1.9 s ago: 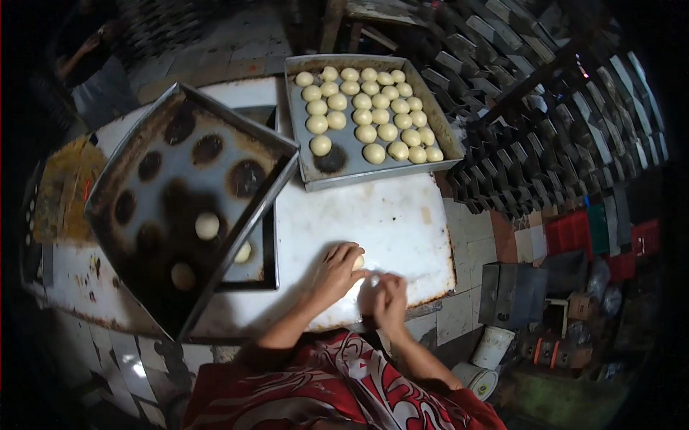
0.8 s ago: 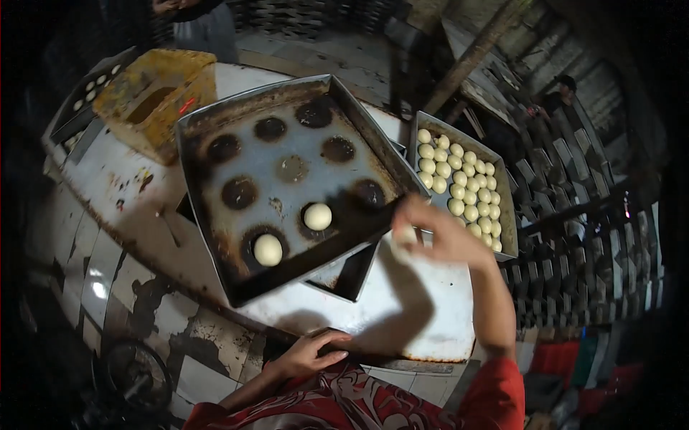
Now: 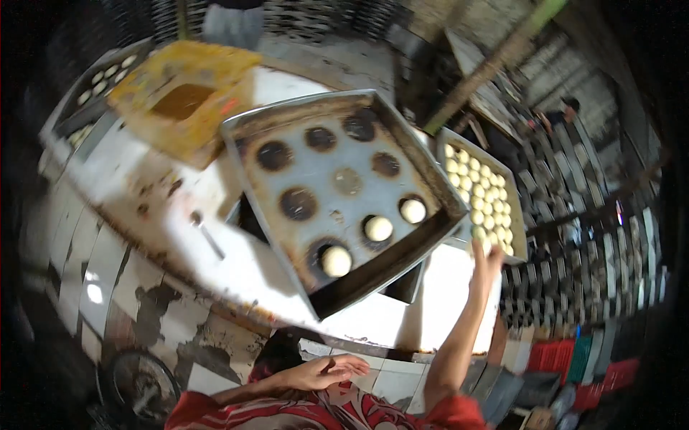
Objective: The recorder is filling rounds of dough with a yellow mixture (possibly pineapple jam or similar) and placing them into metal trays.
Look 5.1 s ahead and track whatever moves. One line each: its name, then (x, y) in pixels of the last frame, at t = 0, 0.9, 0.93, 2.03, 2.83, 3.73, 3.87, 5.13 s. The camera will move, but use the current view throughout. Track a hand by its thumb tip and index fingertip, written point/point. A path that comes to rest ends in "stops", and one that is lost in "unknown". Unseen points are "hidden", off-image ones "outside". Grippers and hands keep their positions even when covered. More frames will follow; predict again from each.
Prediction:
metal spoon: (205, 231) (213, 211) (200, 193) hidden (170, 283) (266, 254) stops
pale dough ball: (479, 235) (184, 247) (183, 235) (175, 175) (143, 302) (232, 395) (254, 411) (438, 372)
left hand: (354, 373)/(370, 364) (188, 251)/(189, 232) (187, 244)/(189, 220) (155, 167)/(171, 158) (125, 309)/(136, 286) (224, 408)/(214, 365) (244, 424)/(241, 380) (438, 365)/(433, 333)
right hand: (478, 246)/(485, 247) (214, 219)/(215, 211) (204, 205)/(204, 198) (201, 145)/(204, 141) (186, 299)/(182, 294) (236, 357)/(235, 353) (241, 399)/(241, 398) (446, 387)/(453, 381)

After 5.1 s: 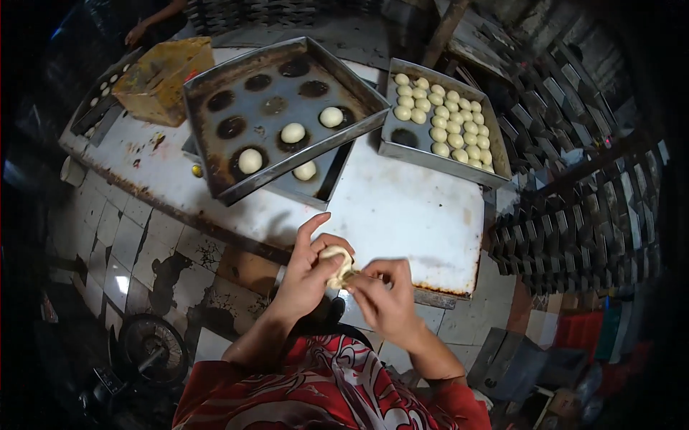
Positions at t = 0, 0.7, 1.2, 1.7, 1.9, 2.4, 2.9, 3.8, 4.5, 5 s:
metal spoon: (198, 172) (198, 172) (198, 172) (198, 172) (198, 172) (198, 172) (198, 172) (198, 172) (154, 78) (157, 84)
pale dough ball: (337, 266) (359, 230) (394, 226) (389, 244) (386, 252) (232, 125) stops
pale dough ball: (438, 134) (438, 134) (438, 134) (438, 134) (438, 134) (441, 140) (444, 144) (179, 288) (148, 173) (144, 167)
left hand: (333, 254)/(326, 216) (354, 239)/(386, 219) (385, 243)/(398, 206) (320, 269)/(323, 238) (281, 268)/(291, 244) (234, 265)/(253, 242) (265, 264)/(283, 253) (160, 292)/(165, 277) (132, 175)/(141, 160) (130, 161)/(142, 160)
right hand: (352, 289)/(351, 275) (362, 245)/(371, 232) (403, 225)/(402, 217) (388, 230)/(390, 223) (384, 250)/(385, 235) (239, 142)/(234, 119) (445, 138)/(458, 141) (199, 194)/(206, 190) (156, 71)/(160, 70) (174, 98)/(177, 100)

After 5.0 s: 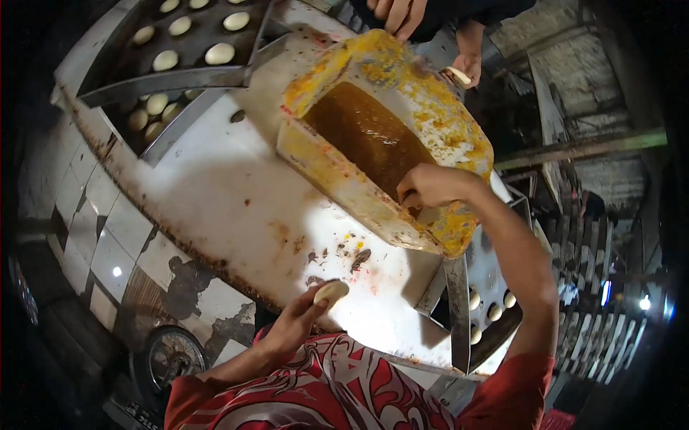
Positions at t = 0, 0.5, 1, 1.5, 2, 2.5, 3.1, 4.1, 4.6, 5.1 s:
metal spoon: (431, 203) (427, 216) (420, 307) (384, 325) stops
pale dough ball: (331, 293) (361, 295) (409, 309) (345, 365) (412, 398) (485, 376) (499, 367) (495, 357) hidden hidden
left hand: (327, 303)/(337, 291) (354, 298)/(367, 283) (380, 328)/(406, 304) (339, 378)/(336, 348) (407, 395)/(417, 383) (483, 369)/(485, 368) (498, 369)/(502, 360) (497, 357)/(495, 350) (469, 373)/(477, 356) (432, 397)/(434, 382)
right hand: (409, 203)/(404, 201) (445, 218)/(440, 215) (420, 316)/(426, 313) (391, 337)/(391, 332) (412, 410)/(424, 402) (487, 388)/(493, 384) (502, 371)/(507, 366) (489, 369)/(493, 365) (470, 353)/(473, 350) (480, 352)/(483, 348)

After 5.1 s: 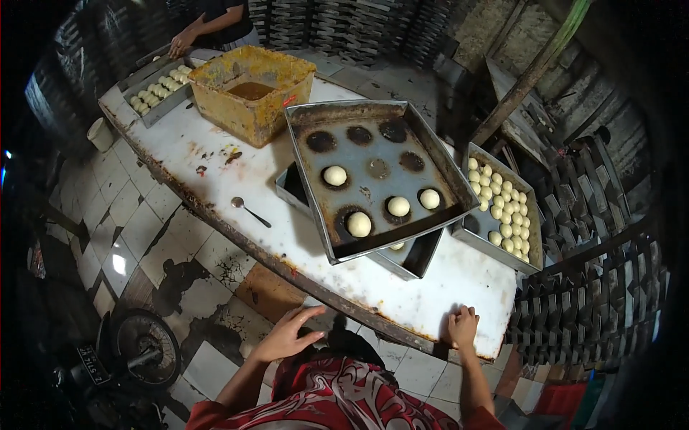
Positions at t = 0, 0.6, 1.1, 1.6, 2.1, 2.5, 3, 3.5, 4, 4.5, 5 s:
metal spoon: (249, 210) (249, 210) (249, 210) (249, 210) (249, 210) (239, 198) (237, 141) (239, 89) (243, 167) (240, 191) (240, 191)
pale dough ball: (494, 238) (494, 238) (474, 244) (434, 255) (216, 331) (213, 259) (208, 183) (199, 150) (201, 137) (189, 226) (194, 265)
left hand: (327, 339)/(328, 313) (293, 333)/(292, 310) (357, 337)/(359, 318) (299, 337)/(315, 317) (205, 343)/(206, 321) (217, 264)/(217, 253) (199, 182)/(208, 176) (185, 139)/(203, 144) (182, 130)/(201, 127) (174, 220)/(195, 203) (182, 265)/(202, 255)
right hand: (453, 318)/(455, 312) (385, 171)/(391, 152) (491, 233)/(490, 225) (427, 279)/(435, 275) (203, 245)/(205, 255) (247, 211)/(250, 207) (250, 101)/(252, 102) (245, 86)/(248, 89) (245, 176)/(244, 170) (188, 199)/(189, 204) (195, 276)/(189, 262)

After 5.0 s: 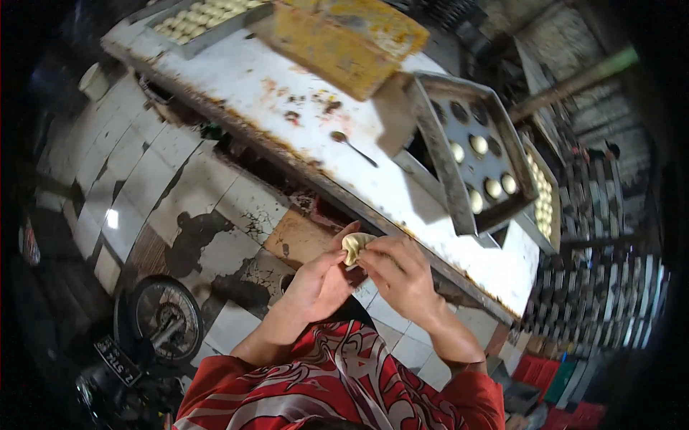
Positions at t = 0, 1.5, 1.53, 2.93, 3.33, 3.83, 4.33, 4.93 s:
metal spoon: (351, 146) (351, 146) (351, 146) (351, 146) (351, 146) (351, 146) (351, 146) (337, 145)
pale dough ball: (354, 248) (515, 257) (516, 257) (507, 146) (498, 146) stops
pale dough ball: hidden (555, 216) (555, 216) hidden hidden (543, 215) (411, 337) (324, 202)
left hand: (343, 251)/(364, 236) (518, 266)/(516, 256) (517, 264)/(517, 254) (452, 277)/(459, 260) (447, 281)/(447, 276) (476, 292)/(474, 286) (378, 317)/(385, 299) (332, 211)/(326, 200)
right hand: (366, 264)/(366, 249) (504, 286)/(508, 277) (503, 286)/(506, 277) (502, 150)/(501, 145) (541, 195)/(541, 196) (535, 216)/(543, 216) (402, 296)/(396, 296) (347, 155)/(349, 152)

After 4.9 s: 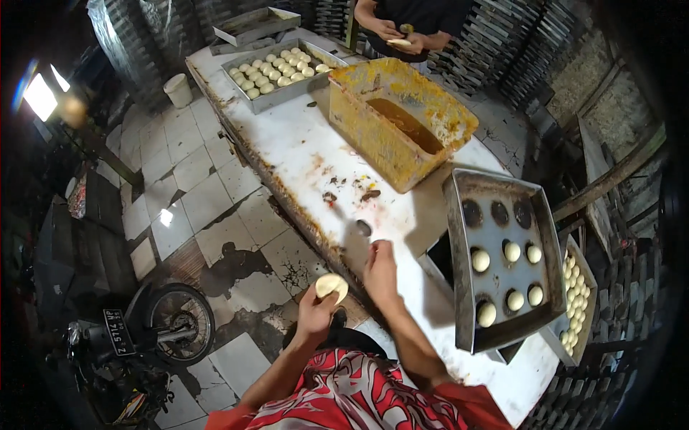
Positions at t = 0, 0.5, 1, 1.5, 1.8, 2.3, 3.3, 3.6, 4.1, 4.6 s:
metal spoon: (367, 234) (392, 184) (416, 134) (391, 214) (380, 246) (387, 250) stops
pale dough ball: (332, 287) (340, 182) (342, 141) (374, 149) (352, 225) (331, 319) (519, 383) (516, 385) (511, 388) (473, 208)
left hand: (342, 295)/(341, 283) (346, 201)/(356, 195) (340, 154)/(358, 162) (348, 163)/(366, 159) (336, 231)/(351, 219) (334, 313)/(351, 308) (503, 387)/(523, 369) (460, 401)/(475, 383) (443, 390)/(457, 376) (426, 365)/(441, 354)
right hand: (373, 246)/(376, 244) (407, 142)/(404, 145) (428, 131)/(429, 134) (392, 220)/(395, 216) (389, 252)/(391, 246) (342, 338)/(345, 322) (519, 373)/(518, 369) (515, 377)/(515, 377) (503, 389)/(503, 384) (464, 223)/(467, 203)

